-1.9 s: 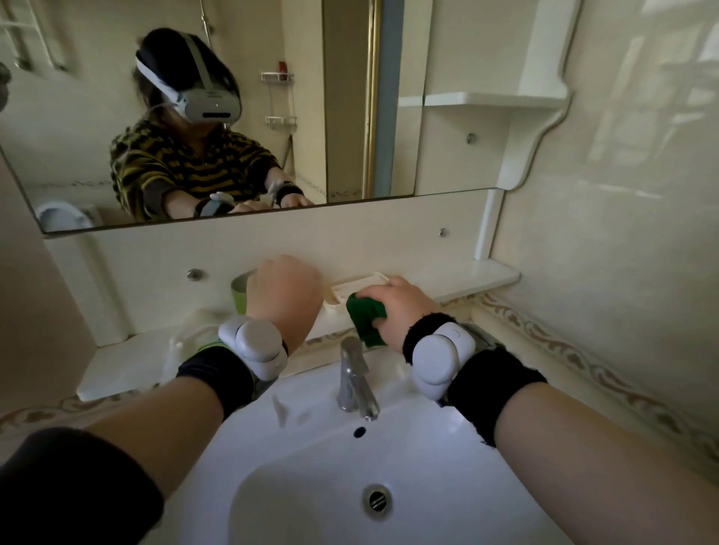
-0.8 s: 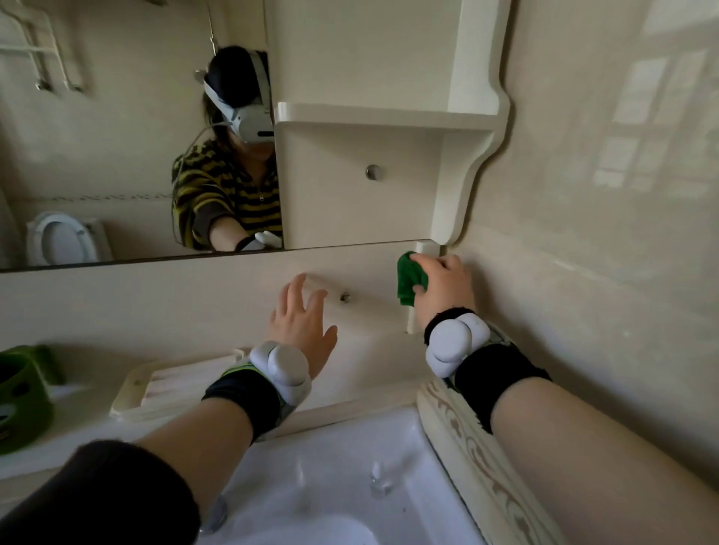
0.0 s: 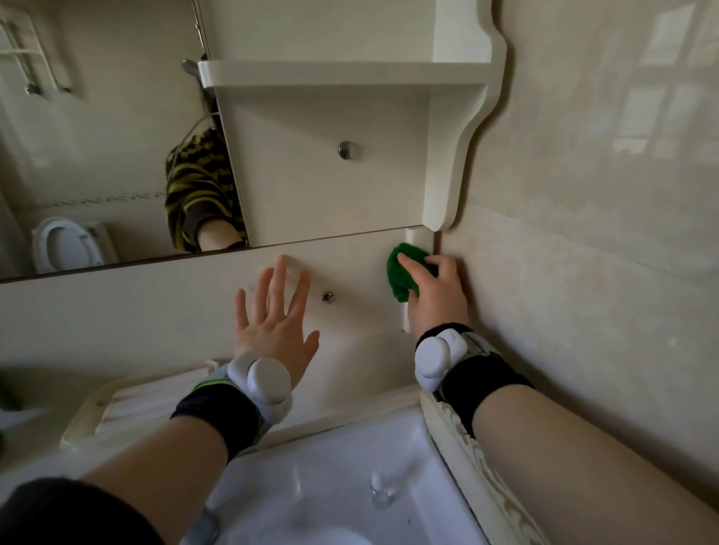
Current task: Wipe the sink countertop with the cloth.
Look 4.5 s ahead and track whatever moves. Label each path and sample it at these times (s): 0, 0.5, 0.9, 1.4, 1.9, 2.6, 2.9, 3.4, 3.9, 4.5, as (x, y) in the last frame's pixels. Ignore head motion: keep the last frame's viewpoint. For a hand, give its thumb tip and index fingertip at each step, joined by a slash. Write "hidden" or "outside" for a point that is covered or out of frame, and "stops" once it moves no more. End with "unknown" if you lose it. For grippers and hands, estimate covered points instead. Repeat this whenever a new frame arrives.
green cloth: (408, 271) (405, 301) (403, 325) (374, 259) (373, 259) (375, 306) (375, 329) (351, 284) (335, 260) (345, 295)
left hand: (319, 325)/(303, 267) (320, 330)/(302, 267) (322, 333)/(303, 267) (322, 335)/(306, 266) (321, 335)/(304, 266) (323, 337)/(305, 267) (320, 337)/(304, 267) stops
right hand: (419, 288)/(401, 254) (418, 316)/(399, 282) (416, 335)/(397, 310) (394, 274)/(367, 245) (400, 275)/(367, 248) (401, 316)/(368, 296) (400, 337)/(364, 320) (376, 299)/(342, 273) (364, 276)/(328, 249) (371, 311)/(336, 283)

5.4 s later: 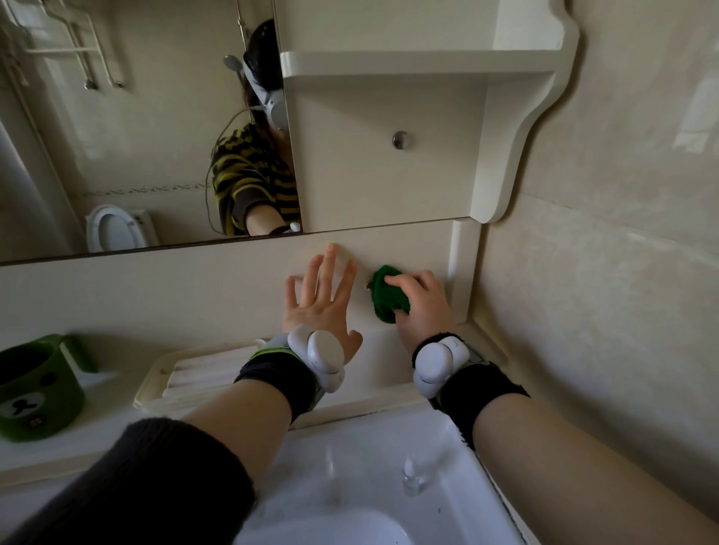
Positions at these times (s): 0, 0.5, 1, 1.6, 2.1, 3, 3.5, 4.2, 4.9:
green cloth: (389, 293) (391, 312) (390, 315) (365, 253) (368, 286) (369, 299) (370, 314) (353, 293) (320, 265)
left hand: (360, 327)/(352, 256) (359, 327)/(350, 256) (357, 329)/(351, 257) (354, 326)/(346, 256) (337, 319)/(326, 251) (336, 328)/(326, 252) (337, 328)/(327, 252) (320, 307)/(313, 246) (287, 322)/(269, 251)
right hand: (405, 310)/(385, 278) (409, 324)/(386, 301) (410, 323)/(383, 302) (390, 271)/(358, 244) (393, 301)/(360, 277) (390, 315)/(362, 292) (377, 326)/(359, 305) (375, 307)/(346, 281) (349, 286)/(314, 256)

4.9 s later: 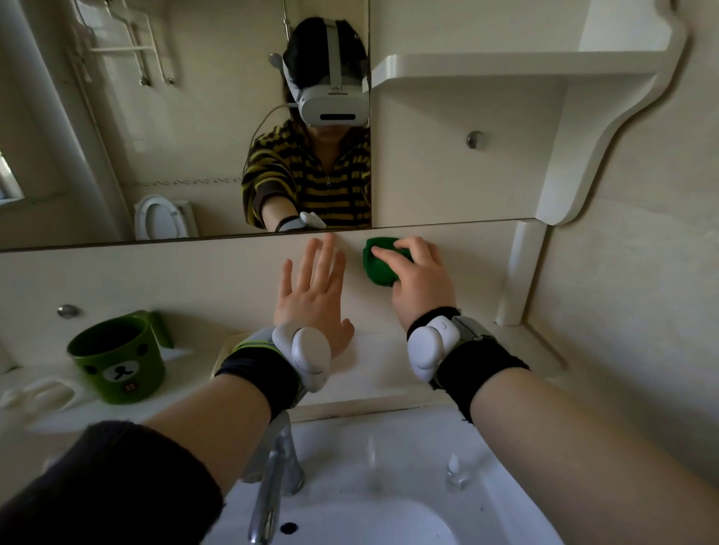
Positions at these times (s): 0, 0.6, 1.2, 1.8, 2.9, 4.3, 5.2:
green cloth: (384, 260) (383, 296) (379, 325) (378, 328) (342, 259) (347, 330) (348, 330)
cream soap dish: (229, 349) (229, 349) (229, 349) (229, 349) (229, 349) (229, 349) (210, 358)
left hand: (349, 312)/(337, 243) (350, 315)/(337, 244) (351, 315)/(338, 244) (354, 313)/(335, 240) (317, 320)/(303, 252) (319, 326)/(302, 262) (271, 372)/(239, 326)
right hand: (412, 281)/(379, 250) (404, 311)/(376, 286) (391, 332)/(368, 313) (388, 335)/(368, 313) (368, 278)/(337, 246) (363, 338)/(339, 320) (373, 346)/(341, 324)

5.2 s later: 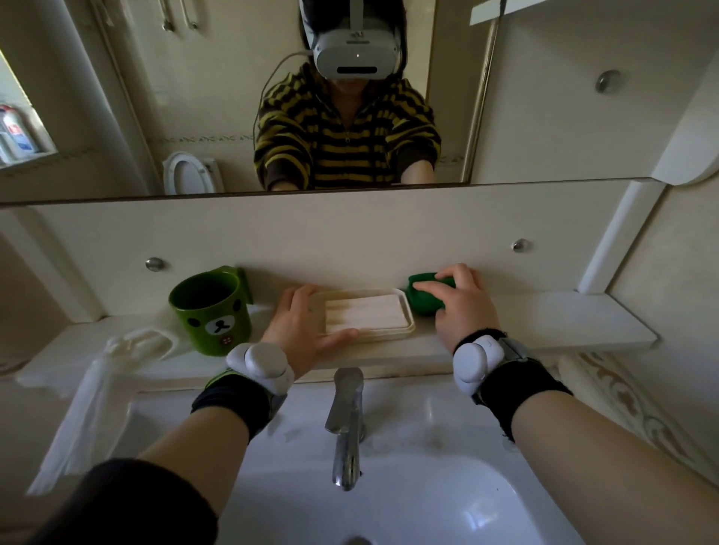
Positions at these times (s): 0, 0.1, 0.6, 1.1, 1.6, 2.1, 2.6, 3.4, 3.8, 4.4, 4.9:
green cloth: (427, 292) (427, 293) (401, 210) (396, 233) (394, 238) (393, 238) (394, 240) (377, 271) (371, 288) (351, 228) (339, 232)
cream soap dish: (362, 315) (357, 319) (338, 317) (343, 319) (374, 324) (416, 318) (458, 313) stops
left hand: (357, 331)/(317, 285) (356, 331)/(318, 286) (359, 331)/(321, 287) (359, 340)/(328, 287) (407, 337)/(371, 282) (428, 314)/(420, 288) (350, 319)/(320, 259) (344, 323)/(309, 267) (344, 324)/(309, 266) (344, 325)/(307, 266) (346, 326)/(303, 266)
right hand: (454, 310)/(419, 287) (454, 309)/(420, 286) (427, 231)/(398, 197) (418, 256)/(391, 219) (418, 260)/(388, 225) (417, 257)/(385, 224) (417, 257)/(387, 223) (396, 293)/(369, 262) (391, 303)/(362, 274) (376, 247)/(347, 211) (362, 254)/(333, 217)

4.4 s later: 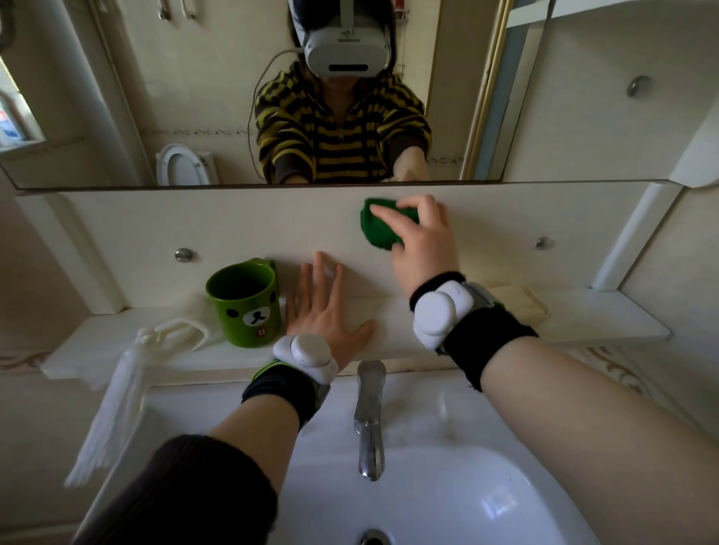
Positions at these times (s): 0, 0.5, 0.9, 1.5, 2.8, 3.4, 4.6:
green cloth: (384, 222) (372, 226) (368, 256) (365, 280) (339, 216) (338, 264) (339, 233)
left hand: (371, 318)/(335, 260) (374, 319)/(331, 260) (375, 316)/(320, 258) (376, 311)/(322, 260) (376, 317)/(318, 257) (378, 308)/(305, 257) (278, 275)/(230, 233)
right hand: (409, 241)/(381, 206) (393, 248)/(367, 212) (386, 281)/(362, 244) (389, 294)/(357, 268) (366, 241)/(334, 200) (359, 275)/(328, 252) (367, 248)/(334, 216)

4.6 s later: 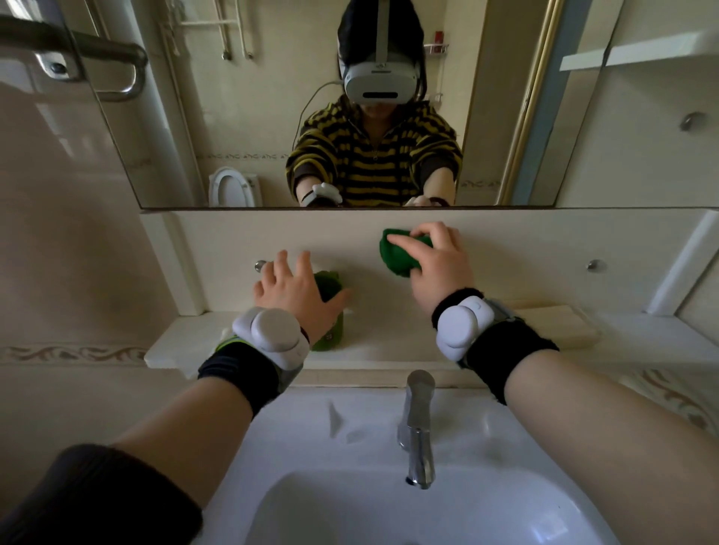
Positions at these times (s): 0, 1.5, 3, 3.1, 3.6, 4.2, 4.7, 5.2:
green cloth: (401, 251) (365, 306) (339, 266) (337, 271) (340, 296) (310, 234) (301, 241) (300, 279)
green bear mug: (325, 311) (325, 311) (307, 314) (306, 314) (300, 302) (243, 274) (236, 274) (236, 277)
left hand: (345, 287)/(304, 248) (325, 287)/(291, 249) (327, 294)/(289, 272) (327, 293)/(289, 271) (320, 279)/(284, 261) (262, 243)/(222, 228) (254, 241)/(216, 224) (256, 243)/(216, 222)
right hand: (426, 265)/(397, 235) (379, 313)/(350, 293) (363, 282)/(332, 252) (351, 282)/(329, 259) (347, 307)/(326, 288) (330, 250)/(301, 222) (319, 257)/(290, 225) (309, 299)/(288, 273)

